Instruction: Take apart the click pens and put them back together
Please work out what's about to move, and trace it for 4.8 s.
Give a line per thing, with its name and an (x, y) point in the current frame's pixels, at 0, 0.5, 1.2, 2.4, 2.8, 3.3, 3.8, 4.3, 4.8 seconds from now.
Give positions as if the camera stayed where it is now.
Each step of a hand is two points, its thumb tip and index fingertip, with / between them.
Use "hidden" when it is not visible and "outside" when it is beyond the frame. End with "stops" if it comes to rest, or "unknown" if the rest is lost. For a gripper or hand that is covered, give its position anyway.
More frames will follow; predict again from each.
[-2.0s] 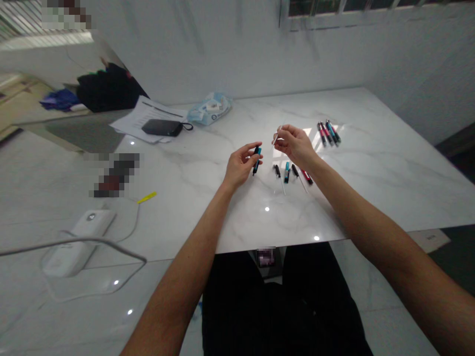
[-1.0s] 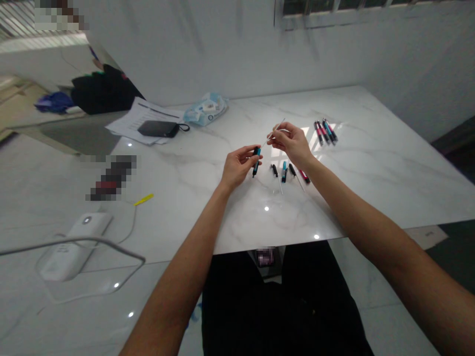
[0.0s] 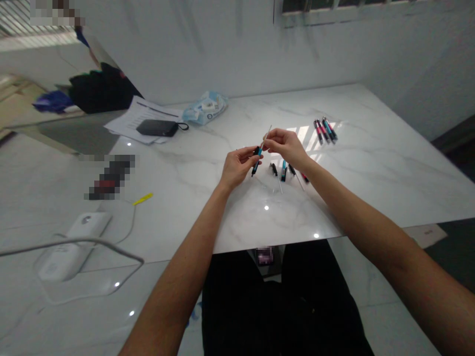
blue click pen barrel: (257, 161) (252, 158) (244, 154) hidden (258, 152) (259, 154) (255, 152) (255, 151) (248, 147)
black pen grip section: (256, 153) (250, 149) (246, 150) (249, 156) (256, 151) (265, 133) (282, 129) (278, 126) (270, 133)
thin ink refill: (266, 136) (257, 135) (257, 143) (261, 150) (268, 144) (268, 145) (265, 141) (265, 140) (256, 134)
left hand: (263, 156)/(261, 148) (257, 152)/(255, 145) (248, 154)/(253, 145) (249, 157)/(257, 150) (259, 155)/(258, 140) (262, 156)/(256, 138) (257, 153)/(253, 136) (257, 152)/(253, 136) (250, 147)/(250, 140)
right hand: (261, 140)/(266, 141) (277, 136)/(277, 138) (275, 142)/(273, 141) (268, 145)/(267, 145) (260, 152)/(259, 147) (267, 134)/(267, 132) (276, 122)/(275, 129) (276, 121)/(271, 126) (268, 134)/(269, 132)

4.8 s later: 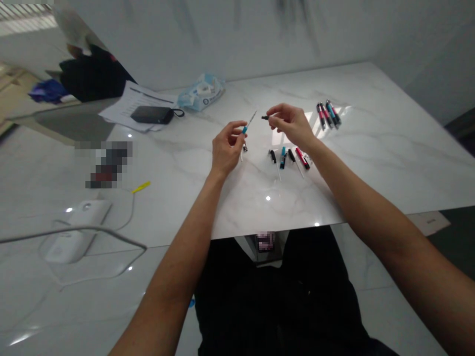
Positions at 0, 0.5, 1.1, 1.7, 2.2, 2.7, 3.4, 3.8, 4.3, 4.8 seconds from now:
blue click pen barrel: (243, 133) (238, 138) (237, 142) (242, 143) (243, 145) (243, 146) (242, 145) (280, 110) (315, 112) (314, 117)
black pen grip section: (267, 118) (268, 117) (260, 125) (253, 138) (256, 138) (256, 141) (255, 142) (292, 110) (306, 119) (317, 126)
thin ink refill: (252, 119) (252, 127) (250, 133) hidden hidden hidden hidden hidden hidden hidden
left hand: (246, 133)/(246, 125) (247, 133)/(246, 134) (248, 139)/(248, 137) (251, 142)/(250, 140) (251, 145)/(251, 142) (253, 146)/(252, 142) (252, 146)/(252, 143) (223, 135)/(226, 129) (220, 136)/(226, 131) (216, 136)/(219, 133)
right hand: (264, 118)/(266, 117) (267, 113)/(268, 114) (260, 127)/(260, 122) (256, 135)/(257, 135) (260, 136)/(262, 139) (259, 137)/(263, 143) (256, 139)/(265, 150) (287, 108)/(290, 119) (308, 125)/(315, 115) (256, 149)/(242, 129)

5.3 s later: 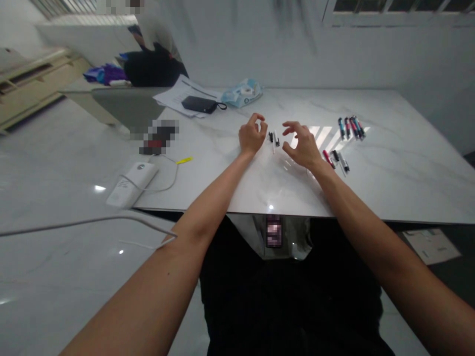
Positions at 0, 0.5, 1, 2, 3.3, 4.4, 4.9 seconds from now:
black pen grip section: (272, 137) (272, 137) (272, 137) (272, 137) (252, 123) (268, 126) (267, 127)
left hand: (262, 123)/(265, 122) (268, 120)/(269, 122) (261, 109)/(260, 120) (266, 116)/(265, 117) (257, 123)/(258, 118) (280, 128)/(273, 128) (277, 128)/(272, 126)
right hand: (287, 145)/(281, 125) (288, 141)/(286, 119) (278, 142)/(269, 117) (269, 141)/(266, 125) (266, 131)/(267, 133) (274, 117)/(276, 127) (271, 122)/(275, 129)

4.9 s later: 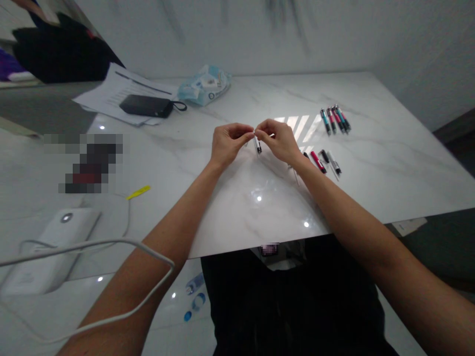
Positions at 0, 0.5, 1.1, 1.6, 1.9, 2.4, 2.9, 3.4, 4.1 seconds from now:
white click pen barrel: (258, 146) (258, 146) (258, 146) (258, 146) (258, 146) (258, 146) (258, 146) (257, 147) (249, 133)
black pen grip section: (246, 133) (244, 134) (243, 128) (240, 128) (242, 126) (232, 121) (219, 115) (229, 116) (242, 122)
left hand: (258, 134)/(251, 132) (260, 138)/(251, 130) (258, 130)/(248, 122) (253, 128)/(249, 121) (254, 128)/(250, 120) (247, 119)/(237, 119) (230, 117)/(225, 119) (238, 119)/(231, 119) (250, 126)/(243, 127)
right hand: (250, 129)/(256, 135) (251, 128)/(259, 141) (253, 124)/(258, 144) (253, 125)/(257, 140) (253, 125)/(256, 142) (249, 131)/(251, 145) (251, 153)/(243, 129) (253, 158)/(245, 142) (253, 149)/(241, 115)

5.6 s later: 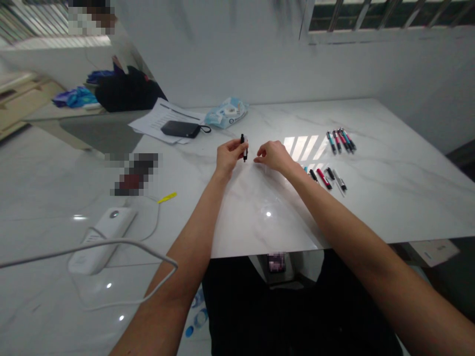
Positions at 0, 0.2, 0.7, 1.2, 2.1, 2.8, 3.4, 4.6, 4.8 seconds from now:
white click pen barrel: (246, 150) (247, 151) (259, 159) (262, 158) (257, 154) (251, 151) (256, 152) (262, 161) (263, 160)
black pen grip section: (243, 140) (243, 142) (260, 149) (261, 150) (254, 144) (248, 141) (252, 141) (262, 149) (262, 148)
thin ink refill: (265, 166) (265, 166) (266, 163) (267, 161) (267, 163) hidden hidden (278, 131) (277, 133)
left hand: (251, 143)/(247, 143) (253, 144)/(248, 143) (267, 155)/(264, 152) (269, 155)/(264, 153) (264, 148)/(258, 147) (257, 144)/(252, 143) (263, 145)/(257, 137) (272, 154)/(267, 150) (272, 152)/(266, 151)
right hand: (257, 159)/(257, 157) (258, 153)/(256, 154) (268, 143)/(267, 142) (264, 142)/(265, 141) (264, 153)/(264, 155) (267, 166)/(264, 171) (273, 132)/(272, 132) (263, 143)/(266, 147) (262, 147)/(263, 146)

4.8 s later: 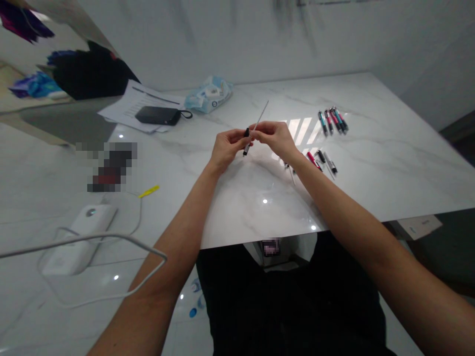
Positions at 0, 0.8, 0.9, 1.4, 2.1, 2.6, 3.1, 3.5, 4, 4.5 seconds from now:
white click pen barrel: (247, 146) (225, 138) (224, 137) (234, 143) (240, 146) hidden hidden hidden hidden (243, 143)
black pen grip section: (246, 133) (218, 124) (219, 124) (236, 138) (241, 142) (248, 143) (251, 145) (251, 144) (252, 146) (274, 122)
thin ink refill: (261, 115) (221, 124) (226, 125) (248, 133) (255, 137) (257, 141) (267, 140) (266, 141) (265, 141) (257, 132)
left hand: (257, 137)/(251, 136) (225, 127)/(223, 118) (226, 129)/(226, 121) (238, 141)/(243, 141) (249, 142)/(248, 148) (256, 143)/(254, 147) (262, 145)/(259, 149) (259, 144)/(260, 147) (258, 146)/(261, 150) (249, 141)/(253, 138)
right hand: (246, 131)/(248, 131) (254, 141)/(251, 141) (251, 141)/(249, 140) (270, 130)/(266, 128) (263, 134)/(262, 132) (261, 140)/(260, 140) (257, 140)/(255, 140) (259, 138)/(255, 139) (253, 144)/(253, 145) (277, 123)/(271, 112)

